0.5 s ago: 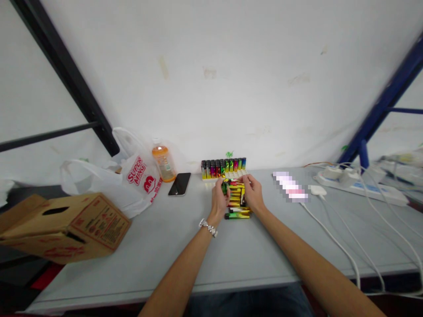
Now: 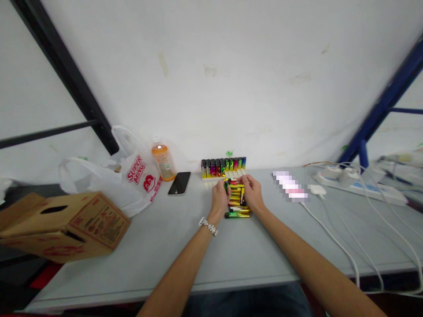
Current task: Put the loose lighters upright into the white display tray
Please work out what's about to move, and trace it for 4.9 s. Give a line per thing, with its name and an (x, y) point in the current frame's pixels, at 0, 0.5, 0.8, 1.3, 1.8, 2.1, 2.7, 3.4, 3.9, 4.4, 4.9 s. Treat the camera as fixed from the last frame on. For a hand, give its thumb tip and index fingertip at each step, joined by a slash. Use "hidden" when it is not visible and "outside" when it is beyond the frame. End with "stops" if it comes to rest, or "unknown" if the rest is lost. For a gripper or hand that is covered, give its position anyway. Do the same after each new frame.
green and yellow lighter: (226, 187) (230, 182) (236, 177) (242, 163) (242, 163) (241, 163) hidden hidden hidden hidden hidden
green and yellow lighter: hidden hidden hidden hidden hidden (231, 184) (222, 178) (222, 185) (225, 185) (236, 184) (246, 162)
left hand: (223, 178)/(229, 193) (225, 178)/(236, 179) (230, 181)/(232, 175) (228, 188)/(230, 185) (227, 188)/(230, 183) (230, 186)/(231, 183) (228, 175)/(228, 178) (230, 178)/(232, 192) (232, 180)/(234, 189) (232, 180)/(237, 182) (233, 191)/(236, 191)
right hand: (243, 176)/(239, 183) (232, 181)/(235, 184) (238, 175)/(241, 173) (242, 163)/(240, 161) (239, 164)/(238, 159) (241, 167)/(241, 156) (246, 173)/(243, 171) (245, 176)/(240, 182) (240, 179)/(237, 182) (238, 179)/(238, 178) (247, 159)/(247, 161)

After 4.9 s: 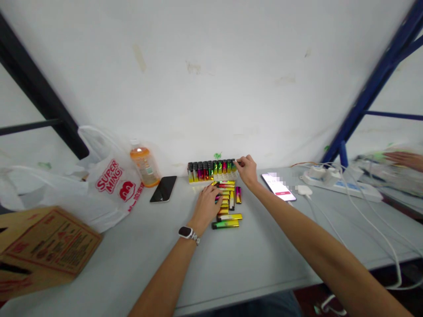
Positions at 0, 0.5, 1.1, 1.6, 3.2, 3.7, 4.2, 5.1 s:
green and yellow lighter: hidden hidden hidden (214, 198) (211, 188) (212, 188) (213, 189) (209, 173)
left hand: (221, 197)/(224, 196) (217, 198)/(219, 197) (208, 203)/(215, 198) (219, 203)/(219, 200) (215, 188)/(212, 178) unknown
right hand: (235, 162)/(236, 164) (232, 164)/(230, 162) (232, 168)/(233, 160) (227, 186)/(224, 192) (229, 185)/(224, 185) (229, 185)/(224, 185) (220, 192)/(219, 188) (216, 171)/(213, 169)

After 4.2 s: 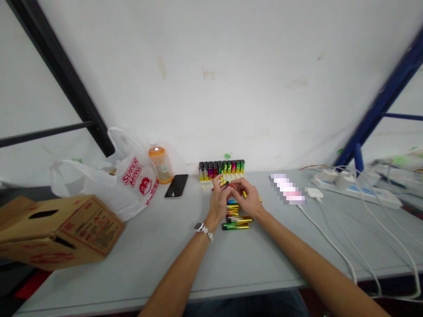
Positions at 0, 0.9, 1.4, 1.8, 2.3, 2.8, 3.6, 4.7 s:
green and yellow lighter: (225, 186) (220, 172) stops
red and yellow lighter: hidden (218, 188) (212, 184) (217, 182) (220, 190) (219, 191) (228, 188) (226, 169)
left hand: (229, 187)/(224, 175) (215, 194)/(218, 189) (218, 184)/(216, 184) (222, 179)/(223, 180) (227, 184)/(225, 196) (226, 183)/(224, 197) (223, 184)/(226, 187) (224, 194)/(223, 194)
right hand: (231, 189)/(230, 186) (226, 170)/(223, 168) (225, 169)/(223, 164) (234, 174)/(232, 170) (238, 180)/(235, 185) (235, 182)/(234, 189) (232, 183)/(234, 181) (228, 166)/(226, 166)

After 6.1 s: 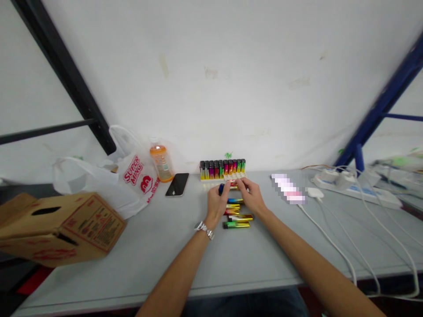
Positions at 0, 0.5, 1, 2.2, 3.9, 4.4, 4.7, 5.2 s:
blue and yellow lighter: (221, 189) (223, 189) (233, 187) (235, 167) stops
blue and yellow lighter: (235, 201) (235, 201) hidden (230, 197) hidden (224, 187) (231, 185) (249, 167)
right hand: (238, 180)/(236, 189) (234, 183)/(232, 188) (230, 187)/(230, 182) (234, 165)/(232, 162) (241, 178)/(236, 180) (238, 180)/(235, 183) (229, 186)/(233, 188) (247, 168)/(246, 166)

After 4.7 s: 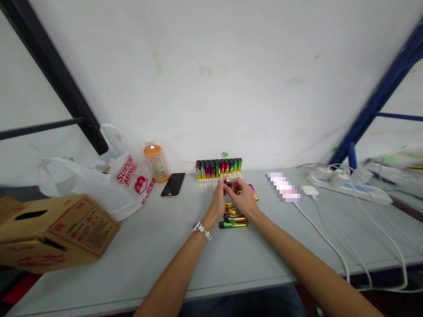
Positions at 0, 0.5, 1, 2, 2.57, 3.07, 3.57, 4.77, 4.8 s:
blue and yellow lighter: (227, 185) (245, 166) (236, 165) stops
silver and gold lighter: (233, 187) (233, 187) (231, 189) (218, 184) (218, 188) (220, 187) (227, 189) (241, 166) (241, 166)
left hand: (220, 179)/(229, 180) (228, 188)/(233, 184) (225, 193)/(230, 189) (224, 179)/(224, 190) (227, 181)/(223, 196) (226, 184)/(224, 194) (221, 179)/(227, 183) (227, 184)/(227, 184) (227, 183)/(227, 183)
right hand: (225, 186)/(229, 188) (243, 168)/(242, 165) (238, 165)/(235, 164) (235, 176)/(232, 175) (234, 180)/(231, 181) (232, 181)/(229, 182) (229, 185)/(228, 184) (241, 163)/(239, 161) (242, 163)/(239, 161)

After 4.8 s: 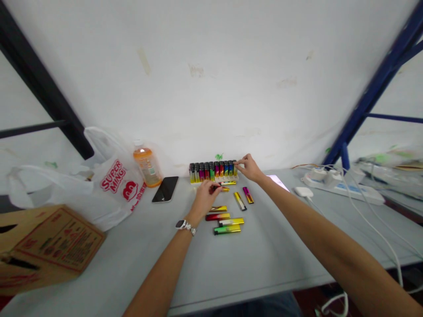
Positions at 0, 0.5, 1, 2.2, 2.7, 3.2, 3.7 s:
red and yellow lighter: (220, 188) (211, 188) (211, 190) (218, 196) (216, 172) stops
silver and gold lighter: (218, 209) (218, 209) (218, 209) (218, 209) (216, 209) (214, 202) (209, 191)
left hand: (221, 187)/(220, 187) (214, 180)/(215, 183) (218, 186)/(215, 196) (216, 184)/(220, 190) (217, 211)/(218, 209) (217, 204)/(212, 204) (217, 191)/(214, 195)
right hand: (236, 166)/(234, 164) (233, 171)/(230, 167) (230, 183)/(227, 185) (220, 189)/(220, 187) (219, 172)/(217, 170) (217, 171)/(214, 169) (218, 173)/(216, 173)

